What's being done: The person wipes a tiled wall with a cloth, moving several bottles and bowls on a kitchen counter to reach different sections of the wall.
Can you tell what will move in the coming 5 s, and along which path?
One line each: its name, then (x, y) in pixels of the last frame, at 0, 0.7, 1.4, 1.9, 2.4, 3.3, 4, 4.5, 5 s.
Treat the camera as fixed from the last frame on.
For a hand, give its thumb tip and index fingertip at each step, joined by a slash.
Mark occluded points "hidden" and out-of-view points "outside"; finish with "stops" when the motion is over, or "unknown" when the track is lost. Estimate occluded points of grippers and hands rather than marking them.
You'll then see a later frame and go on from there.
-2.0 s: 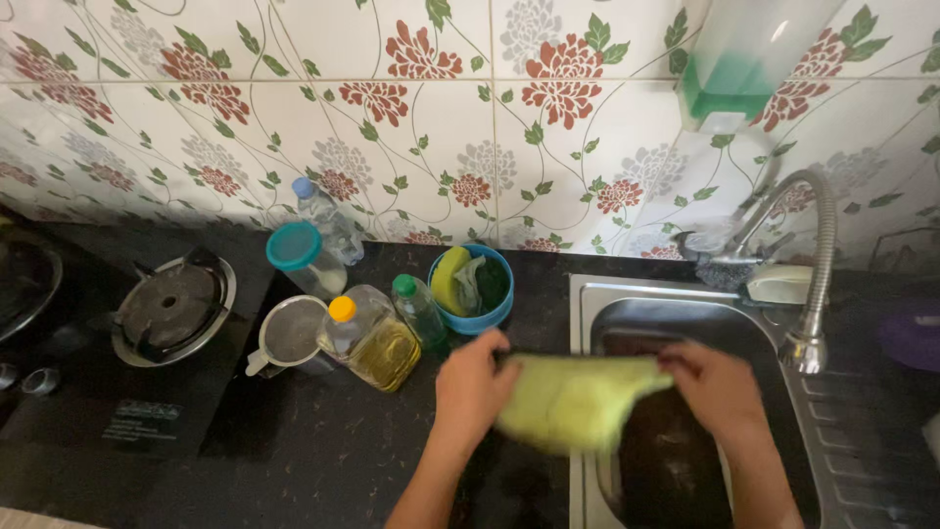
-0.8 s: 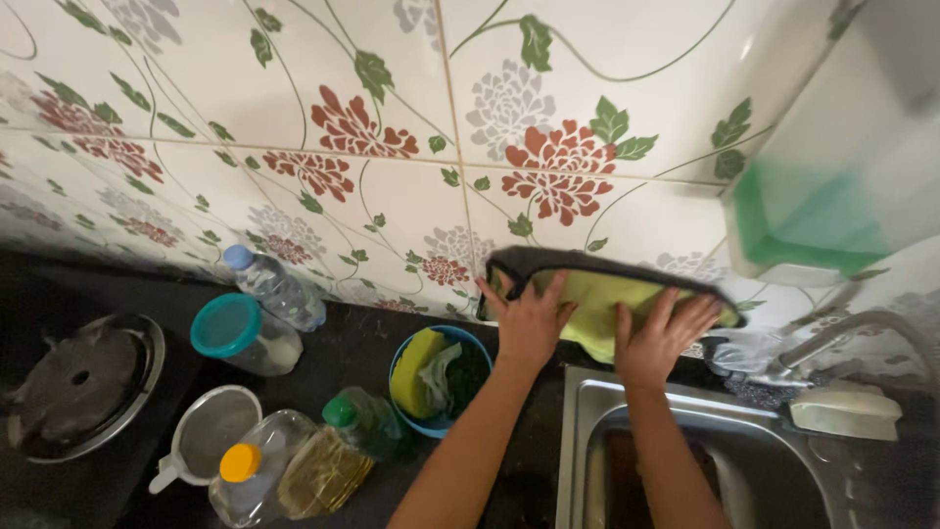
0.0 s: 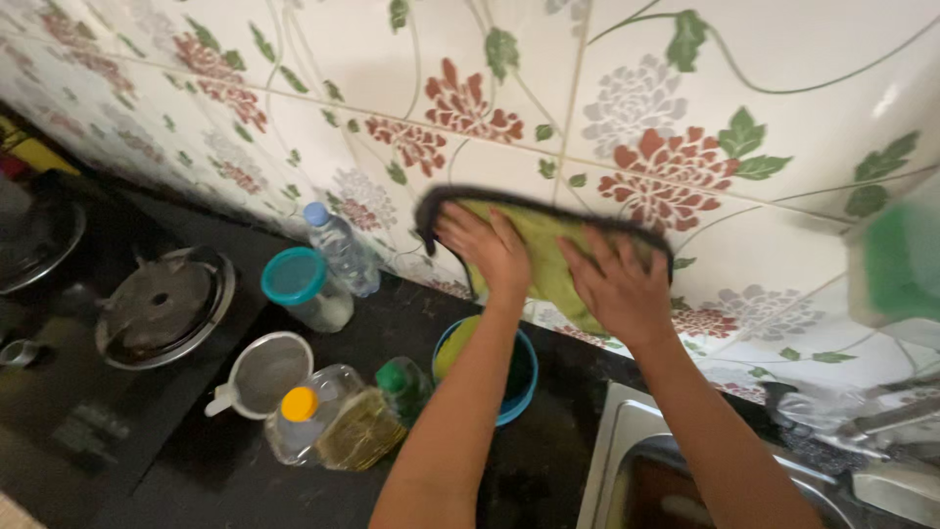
green cloth with dark trim: (546, 253) (451, 161) (381, 227) (378, 227) (410, 253) (328, 155) (335, 167) (303, 171) (314, 197)
clear water bottle with blue cap: (345, 253) (345, 253) (345, 253) (346, 263) (362, 283) (313, 267) stops
left hand: (497, 209)/(447, 205) (407, 106)/(327, 71) (367, 195)/(321, 190) (378, 224)/(349, 218) (397, 248)/(402, 256) (271, 172)/(265, 167) (308, 191)/(292, 184) (261, 189)/(258, 194) (288, 191)/(265, 176)
right hand: (577, 269)/(565, 239) (496, 211)/(473, 147) (415, 241)/(373, 209) (422, 243)/(388, 214) (436, 279)/(418, 243) (373, 165)/(350, 121) (353, 165)/(332, 130) (324, 159)/(321, 126) (356, 212)/(324, 174)

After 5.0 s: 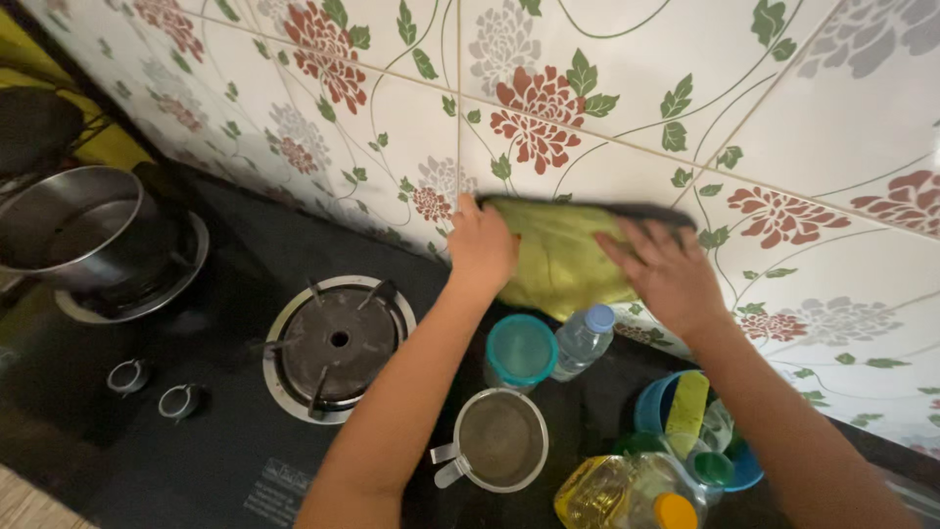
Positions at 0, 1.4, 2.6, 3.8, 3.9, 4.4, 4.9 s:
green cloth with dark trim: (566, 253) (414, 141) (340, 111) (411, 125) (423, 146) (438, 206) (321, 204)
left hand: (517, 239)/(487, 218) (404, 144)/(329, 82) (318, 91)/(235, 42) (402, 121)/(333, 60) (415, 143)/(349, 87) (402, 223)/(368, 158) (257, 252)/(165, 151)
right hand: (633, 278)/(602, 233) (441, 183)/(448, 126) (388, 146)/(372, 96) (450, 171)/(461, 133) (461, 190)/(471, 152) (483, 273)/(511, 225) (417, 259)/(474, 199)

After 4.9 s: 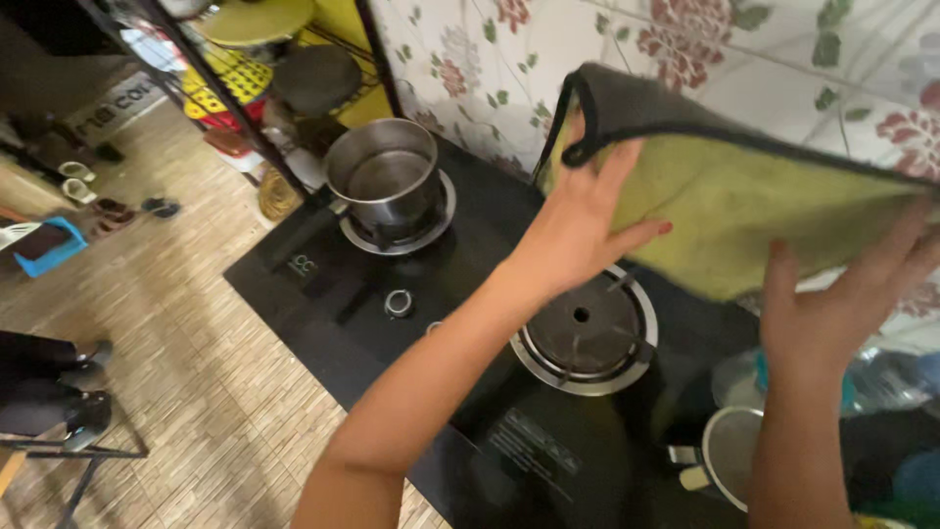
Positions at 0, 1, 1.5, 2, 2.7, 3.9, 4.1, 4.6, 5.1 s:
green cloth with dark trim: (727, 191) (521, 47) (501, 46) (477, 102) (474, 109) (608, 139) (656, 81) (621, 163) (718, 136)
left hand: (666, 226)/(646, 122) (496, 56)/outside (493, 23)/outside (470, 89)/(420, 50) (466, 106)/(421, 72) (584, 118)/(559, 68) (627, 55)/outside (594, 148)/(570, 92) (650, 138)/(653, 67)
right hand: (774, 261)/(907, 213) (546, 104)/(622, 44) (534, 91)/(571, 44) (504, 132)/(517, 91) (499, 134)/(508, 91) (622, 178)/(705, 161) (686, 137)/(778, 124) (642, 205)/(717, 196) (785, 149)/(885, 166)

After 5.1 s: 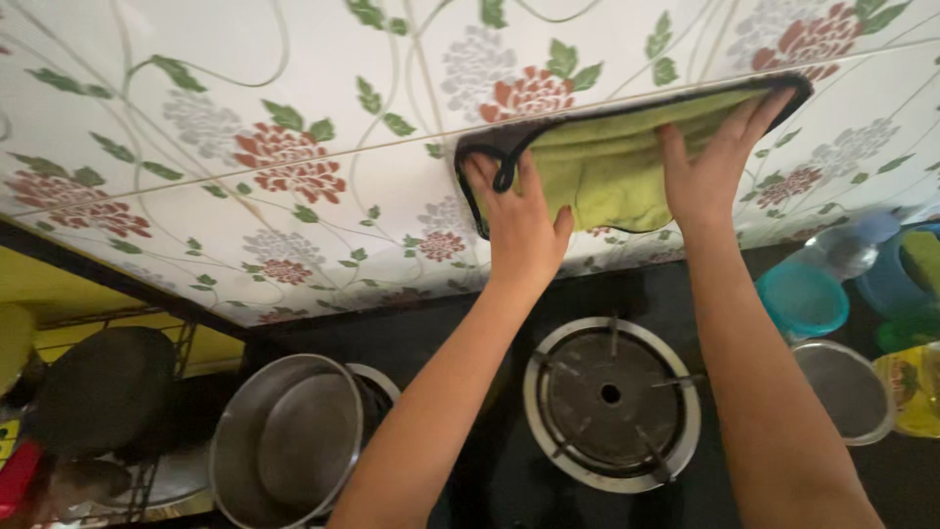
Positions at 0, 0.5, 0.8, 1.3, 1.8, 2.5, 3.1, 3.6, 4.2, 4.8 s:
green cloth with dark trim: (617, 165) (639, 223) (646, 230) (705, 184) (662, 229) outside outside outside outside outside
left hand: (569, 209)/(523, 152) (601, 230)/(635, 193) (622, 242)/(639, 211) (633, 189)/(661, 152) (640, 221)/(639, 200) outside/(761, 518) outside outside outside outside
right hand: (667, 135)/(753, 100) (699, 204)/(735, 200) (707, 214)/(696, 228) (768, 158)/(835, 143) (760, 204)/(741, 203) outside unknown

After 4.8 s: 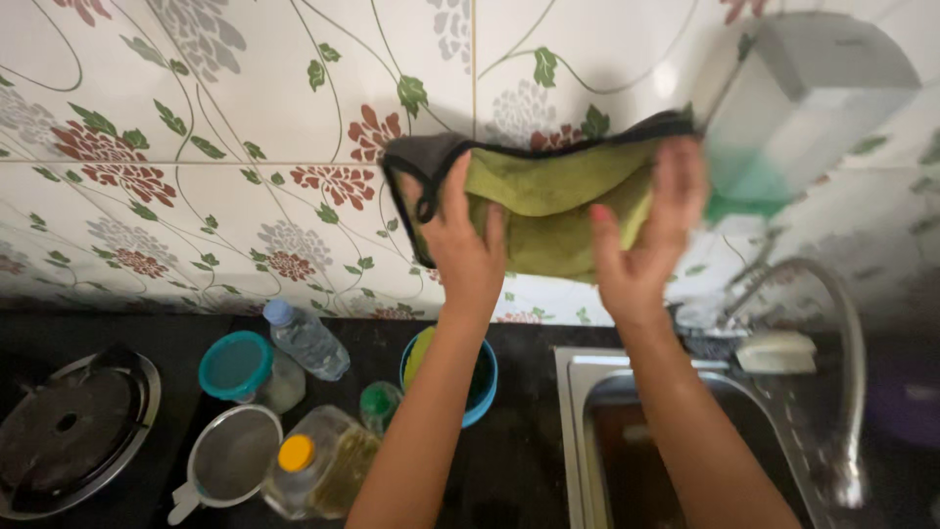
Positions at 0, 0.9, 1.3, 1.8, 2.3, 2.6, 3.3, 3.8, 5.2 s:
green cloth with dark trim: (546, 203) (598, 246) (621, 273) (556, 260) (430, 227) (372, 223) (226, 242) (205, 253) (626, 287)
left hand: (498, 199)/(464, 155) (582, 251)/(545, 213) (591, 281)/(574, 246) (529, 249)/(488, 223) (348, 184)/(295, 190) (290, 182)/(241, 187) (150, 216)/(108, 223) (136, 233)/(121, 245) (565, 259)/(538, 270)
right hand: (606, 200)/(673, 147) (663, 237)/(720, 214) (664, 274)/(727, 257) (595, 275)/(654, 251) (460, 262)/(474, 212) (412, 255)/(400, 211) (258, 253)/(208, 227) (235, 258)/(181, 234) (664, 300)/(690, 268)

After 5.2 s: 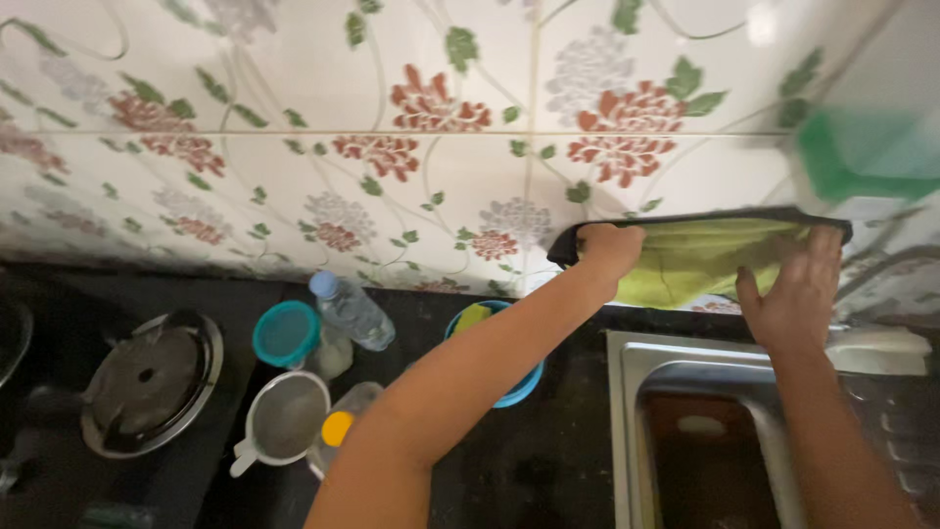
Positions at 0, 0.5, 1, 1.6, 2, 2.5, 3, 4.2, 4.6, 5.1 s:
green cloth with dark trim: (693, 257) (785, 235) (757, 268) (703, 248) (536, 229) (359, 193) (252, 200) (98, 196) (225, 235) (309, 216)
left hand: (624, 224)/(592, 235) (751, 244)/(732, 199) (713, 269)/(726, 222) (673, 267)/(643, 190) (511, 207)/(442, 136) (308, 189)/(225, 142) (229, 190)/(136, 173) (58, 167)/outside (212, 224)/(176, 234) (310, 227)/(309, 226)
right hand: (738, 273)/(775, 237) (847, 181)/outside (839, 234)/(919, 235) (675, 238)/(751, 226) (510, 248)/(548, 203) (421, 195)/(362, 157) (291, 203)/(251, 182) (136, 202)/(90, 182) (217, 227)/(196, 219) (288, 210)/(257, 197)

